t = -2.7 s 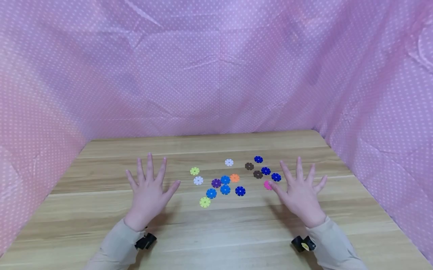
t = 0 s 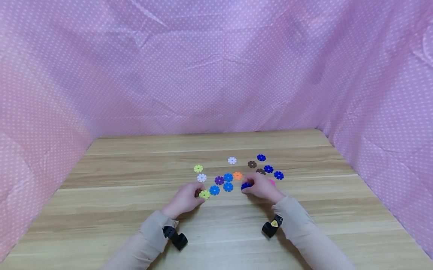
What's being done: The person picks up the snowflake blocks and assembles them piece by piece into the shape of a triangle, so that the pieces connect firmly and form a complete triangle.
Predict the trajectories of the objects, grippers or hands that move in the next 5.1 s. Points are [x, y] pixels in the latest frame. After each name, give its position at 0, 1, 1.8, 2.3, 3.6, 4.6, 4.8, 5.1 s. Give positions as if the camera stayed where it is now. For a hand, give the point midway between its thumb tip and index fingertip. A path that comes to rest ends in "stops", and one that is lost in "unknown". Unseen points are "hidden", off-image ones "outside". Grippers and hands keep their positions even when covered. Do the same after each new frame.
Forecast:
yellow-green snowflake block: [204, 194] [217, 176] [218, 177] [220, 181] [220, 179] [220, 180] [214, 174] [206, 167]
dark blue snowflake block: [246, 186] [234, 174] [228, 175] [228, 178] [227, 177] [227, 179] [221, 175] [214, 166]
left hand: [203, 199] [215, 178] [216, 179] [217, 184] [217, 183] [218, 184] [212, 178] [204, 170]
right hand: [242, 191] [230, 173] [226, 174] [225, 178] [226, 178] [224, 180] [225, 173] [236, 168]

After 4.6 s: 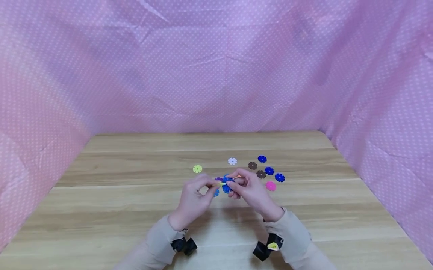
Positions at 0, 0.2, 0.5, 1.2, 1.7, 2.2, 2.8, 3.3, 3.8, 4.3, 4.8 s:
yellow-green snowflake block: [221, 183] [214, 177] [206, 170] [204, 170] [205, 170] [210, 174] [214, 178] [215, 179] [216, 178] [217, 181] [219, 183]
dark blue snowflake block: [228, 182] [222, 178] [215, 169] [214, 169] [215, 170] [219, 176] [223, 179] [225, 180] [224, 180] [226, 181] [227, 183]
left hand: [219, 187] [212, 180] [204, 173] [203, 172] [203, 173] [209, 177] [213, 180] [215, 182] [215, 181] [216, 183] [216, 187]
right hand: [225, 183] [226, 175] [237, 170] [233, 177] [233, 182] [233, 184] [235, 179] [234, 178] [235, 178] [234, 181] [234, 184]

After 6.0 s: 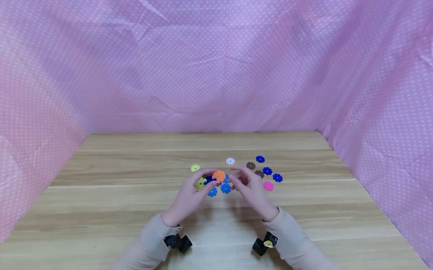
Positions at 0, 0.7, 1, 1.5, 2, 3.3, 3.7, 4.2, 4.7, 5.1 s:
yellow-green snowflake block: [201, 183] [193, 180] [193, 180] [188, 183] [185, 183] [199, 186] [201, 186] [202, 190] [198, 191] [194, 185]
dark blue snowflake block: [209, 180] [202, 176] [202, 177] [196, 180] [193, 180] [207, 184] [209, 183] [208, 186] [205, 189] [201, 185]
orange snowflake block: [219, 177] [211, 172] [211, 172] [206, 176] [202, 176] [216, 181] [218, 181] [218, 183] [215, 186] [212, 183]
light blue snowflake block: [226, 188] [225, 189] [226, 189] [225, 188] [228, 187] [228, 179] [228, 180] [227, 180] [224, 183] [220, 184]
left hand: [216, 178] [210, 175] [210, 175] [204, 178] [200, 179] [217, 185] [219, 183] [219, 185] [217, 189] [212, 185]
right hand: [226, 176] [221, 186] [221, 189] [220, 191] [223, 194] [224, 179] [225, 180] [224, 182] [220, 187] [220, 182]

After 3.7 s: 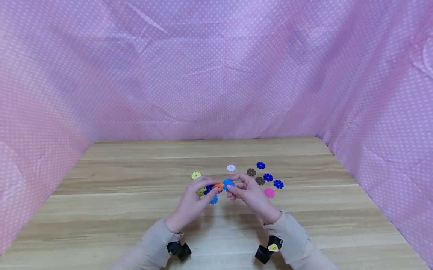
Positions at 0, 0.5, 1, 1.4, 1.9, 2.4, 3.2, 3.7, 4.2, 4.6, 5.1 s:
yellow-green snowflake block: [202, 192] [203, 196] [199, 197] [194, 191] [181, 184] [177, 181] [180, 183] [182, 183] [186, 186] [192, 189] [195, 189]
dark blue snowflake block: [209, 189] [208, 192] [205, 195] [201, 190] [189, 182] [185, 179] [189, 180] [190, 181] [193, 184] [200, 187] [203, 187]
orange snowflake block: [219, 186] [218, 189] [215, 191] [212, 189] [199, 180] [195, 177] [198, 179] [199, 180] [203, 183] [209, 187] [212, 187]
light blue snowflake block: [228, 185] [228, 185] [224, 189] [220, 190] [208, 180] [203, 175] [206, 178] [208, 179] [211, 182] [218, 187] [221, 187]
left hand: [219, 189] [219, 190] [217, 195] [213, 191] [199, 182] [193, 178] [195, 179] [197, 181] [201, 184] [208, 187] [211, 187]

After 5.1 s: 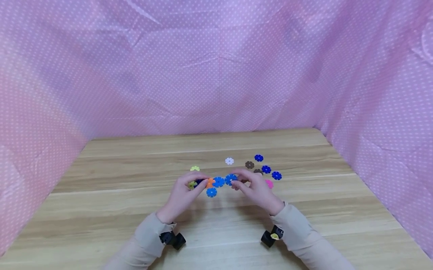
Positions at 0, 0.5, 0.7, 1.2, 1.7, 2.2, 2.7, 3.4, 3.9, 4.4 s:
yellow-green snowflake block: [192, 184] [195, 184] [195, 184] [195, 184] [195, 184] [192, 186] [187, 181] [192, 157] [196, 152] [187, 149]
dark blue snowflake block: [200, 182] [203, 182] [202, 182] [201, 184] [201, 185] [198, 186] [198, 176] [197, 164] [199, 159] [189, 157]
orange snowflake block: [210, 182] [213, 182] [212, 182] [211, 181] [210, 182] [208, 184] [205, 182] [204, 169] [202, 167] [192, 165]
light blue snowflake block: [219, 181] [221, 181] [221, 180] [221, 182] [220, 183] [218, 183] [214, 183] [209, 177] [206, 177] [195, 174]
light blue snowflake block: [231, 179] [232, 179] [232, 177] [231, 178] [231, 180] [228, 180] [223, 180] [214, 182] [209, 184] [198, 182]
left hand: [209, 182] [211, 182] [211, 179] [215, 183] [215, 183] [212, 185] [199, 174] [196, 168] [199, 172] [189, 172]
right hand: [229, 180] [229, 179] [229, 179] [227, 180] [227, 181] [223, 183] [219, 182] [213, 183] [208, 185] [214, 176]

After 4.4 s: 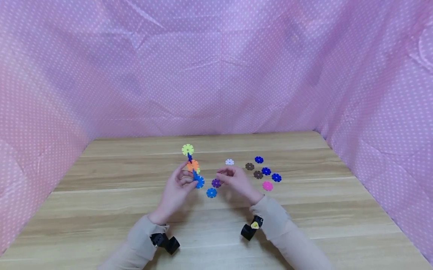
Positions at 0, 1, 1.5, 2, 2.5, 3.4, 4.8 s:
yellow-green snowflake block: [188, 150] [181, 152] [180, 151] [183, 152] [190, 152] [202, 154] [207, 155]
dark blue snowflake block: [190, 157] [184, 159] [183, 159] [186, 159] [192, 160] [203, 161] [208, 163]
orange snowflake block: [193, 166] [187, 166] [187, 165] [190, 166] [195, 167] [206, 169] [209, 171]
light blue snowflake block: [196, 175] [192, 175] [191, 174] [193, 175] [199, 176] [208, 177] [211, 179]
light blue snowflake block: [199, 182] [196, 182] [196, 181] [197, 182] [203, 183] [211, 185] [213, 187]
left hand: [190, 172] [186, 173] [186, 173] [188, 173] [194, 173] [203, 175] [207, 177]
right hand: [214, 177] [211, 185] [212, 186] [213, 188] [214, 184] [218, 184] [222, 187]

